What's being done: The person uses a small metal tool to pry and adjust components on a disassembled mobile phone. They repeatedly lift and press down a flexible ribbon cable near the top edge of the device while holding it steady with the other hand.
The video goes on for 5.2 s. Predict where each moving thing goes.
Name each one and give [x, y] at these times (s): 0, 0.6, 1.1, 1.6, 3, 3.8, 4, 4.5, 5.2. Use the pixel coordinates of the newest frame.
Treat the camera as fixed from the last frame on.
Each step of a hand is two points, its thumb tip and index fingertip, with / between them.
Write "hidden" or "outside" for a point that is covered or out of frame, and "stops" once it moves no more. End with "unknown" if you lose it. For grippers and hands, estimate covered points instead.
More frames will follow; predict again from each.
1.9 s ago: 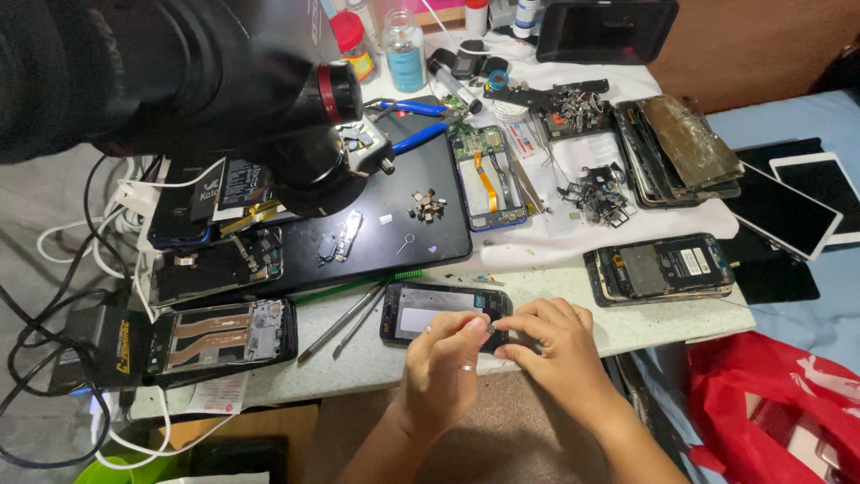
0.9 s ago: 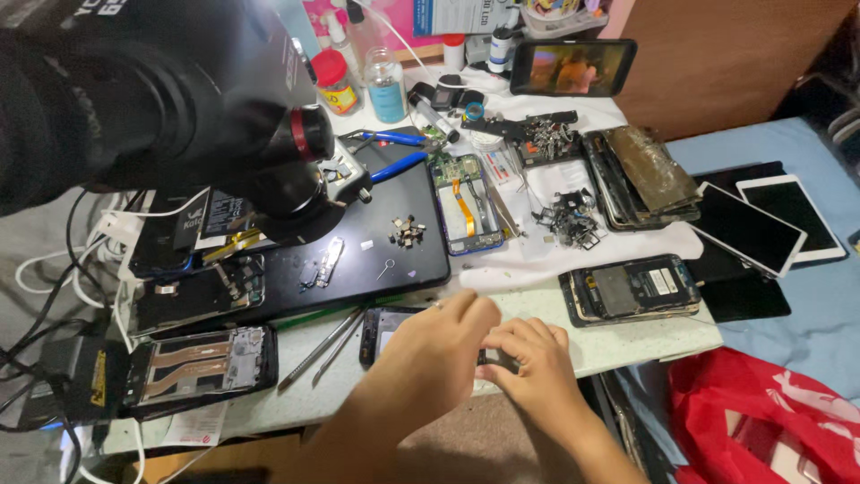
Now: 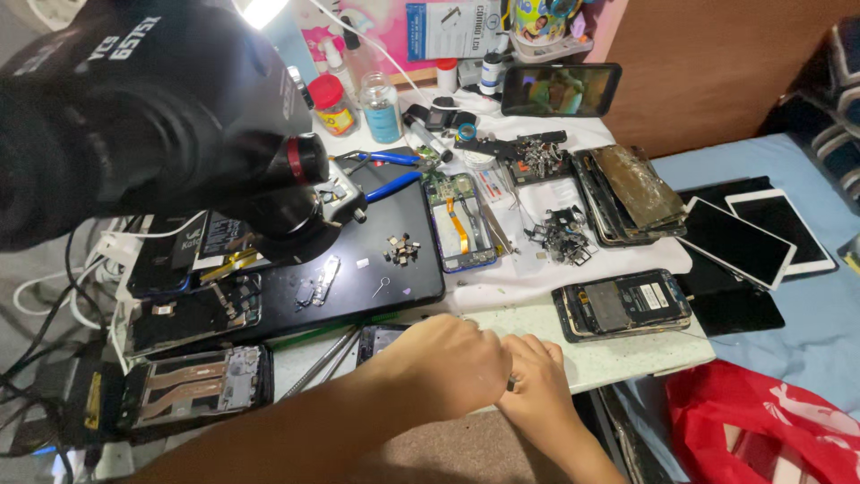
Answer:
red-capped precision screwdriver: hidden hidden hidden hidden [459, 353] [434, 353] [412, 354] [424, 359] [420, 357]
left hand: [471, 378]/[465, 367] [489, 377]/[484, 360] [478, 372]/[488, 350] [481, 375]/[483, 344] [472, 359]/[461, 342] [437, 350]/[412, 343] [405, 353]/[379, 343] [416, 354]/[388, 351] [406, 352]/[383, 344]
right hand: [484, 380]/[487, 368] [486, 381]/[494, 368] [478, 385]/[487, 369] [474, 390]/[478, 366] [477, 372]/[478, 360] [468, 373]/[474, 367] [467, 369]/[473, 365] [449, 378]/[460, 372] [492, 361]/[493, 360]

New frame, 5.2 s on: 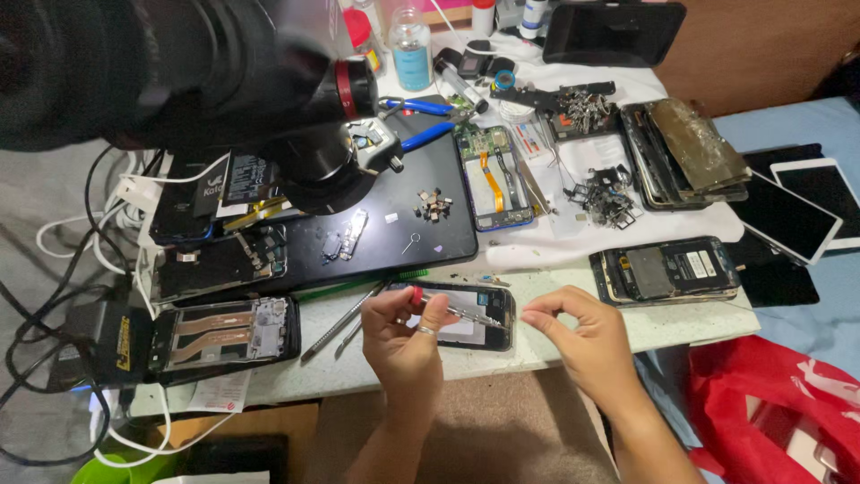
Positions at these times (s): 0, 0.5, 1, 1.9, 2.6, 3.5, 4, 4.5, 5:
red-capped precision screwdriver: [456, 309] [458, 332] [445, 337] [474, 336] [504, 362] [484, 359] [496, 365] [523, 371] [503, 361]
left hand: [441, 303]/[418, 294] [446, 334]/[426, 320] [433, 345]/[416, 337] [474, 341]/[457, 332] [502, 366]/[499, 372] [494, 363]/[472, 360] [496, 369]/[487, 372] [515, 385]/[528, 378] [514, 361]/[497, 360]
right hand: [529, 316]/[530, 315] [500, 362]/[506, 280] [503, 357]/[516, 282] [511, 357]/[515, 281] [512, 357]/[516, 285] stops

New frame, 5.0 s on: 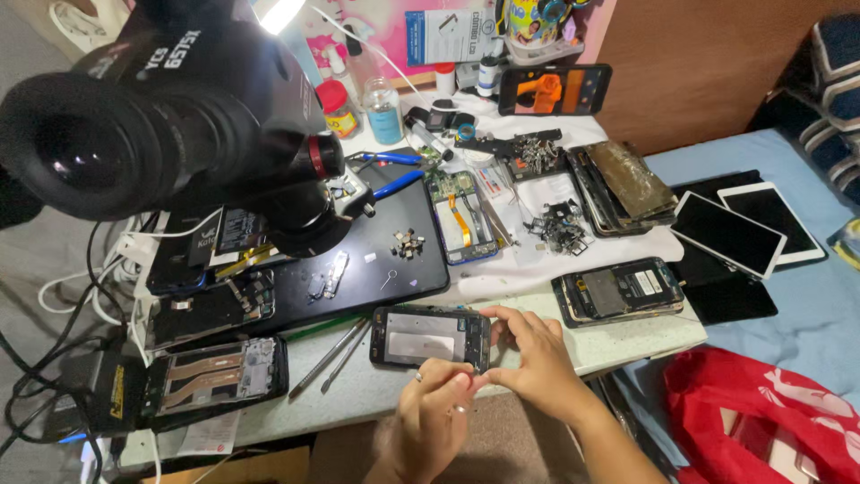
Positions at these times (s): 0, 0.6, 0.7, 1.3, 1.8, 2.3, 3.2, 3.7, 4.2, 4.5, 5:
red-capped precision screwdriver: [469, 379] [450, 343] [448, 339] [452, 366] [444, 356] [444, 347] [343, 374] [356, 353] [349, 364] [344, 356] [346, 357]
left hand: [481, 380]/[461, 377] [463, 348]/[437, 343] [460, 342]/[433, 339] [465, 371]/[442, 367] [454, 361]/[428, 361] [458, 351]/[432, 348] [339, 394]/[330, 397] [341, 371]/[343, 356] [334, 360]/[340, 354] [326, 354]/[335, 341] [330, 360]/[336, 355]
right hand: [484, 382]/[484, 313] [482, 382]/[483, 312] [483, 383]/[484, 313] [484, 384]/[484, 314] [484, 385]/[483, 316] [484, 385]/[484, 315] [490, 392]/[484, 321] [481, 388]/[479, 326] [361, 373]/[347, 347] [358, 359]/[350, 339] [358, 361]/[351, 341]

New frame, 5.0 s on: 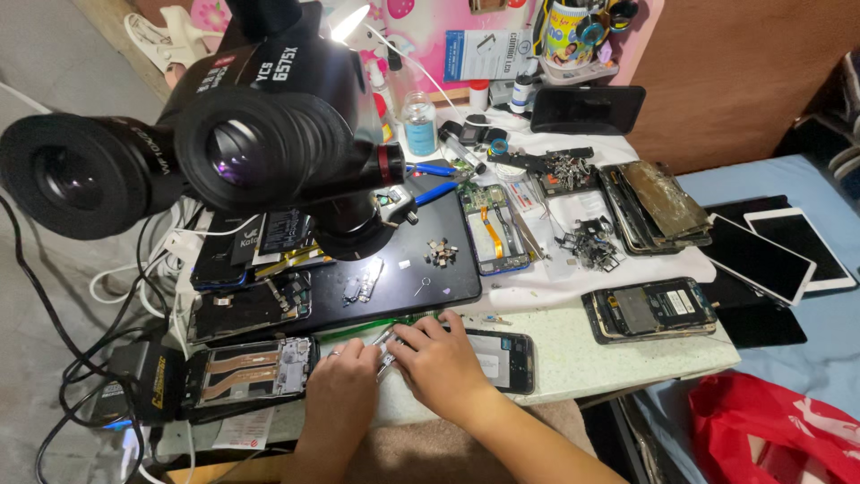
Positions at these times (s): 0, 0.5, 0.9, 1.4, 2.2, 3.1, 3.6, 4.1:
thin metal pry tool: hidden hidden [320, 344] [425, 408] [489, 409] [506, 436] [510, 431] [514, 438]
left hand: [368, 363]/[373, 358] [354, 390]/[347, 376] [321, 388]/[323, 365] [442, 421]/[439, 409] [504, 398]/[507, 382] [516, 418]/[519, 403] stops
right hand: [396, 365]/[391, 345] [397, 365]/[392, 348] [396, 373]/[391, 354] [459, 431]/[458, 433] [523, 399]/[531, 347] [525, 395]/[537, 352] [529, 397]/[534, 343] [532, 395]/[536, 344]

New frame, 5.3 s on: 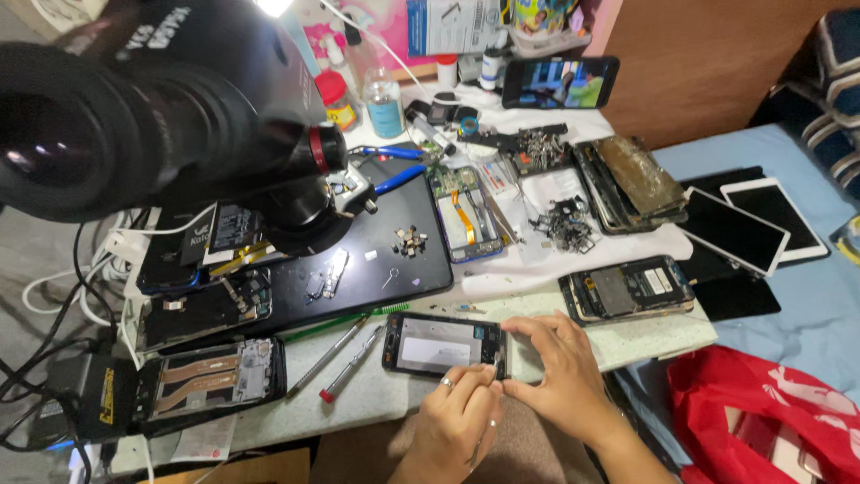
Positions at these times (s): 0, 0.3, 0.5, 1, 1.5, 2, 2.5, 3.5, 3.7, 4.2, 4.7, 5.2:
left hand: [496, 403]/[491, 393] [495, 408]/[493, 391] [500, 400]/[498, 385] [502, 404]/[497, 393] [497, 409]/[494, 396] [498, 407]/[496, 392] [496, 407]/[498, 388] [501, 401]/[499, 384] [501, 398]/[496, 385] [496, 405]/[500, 387] [496, 397]/[500, 377] [497, 396]/[502, 372]

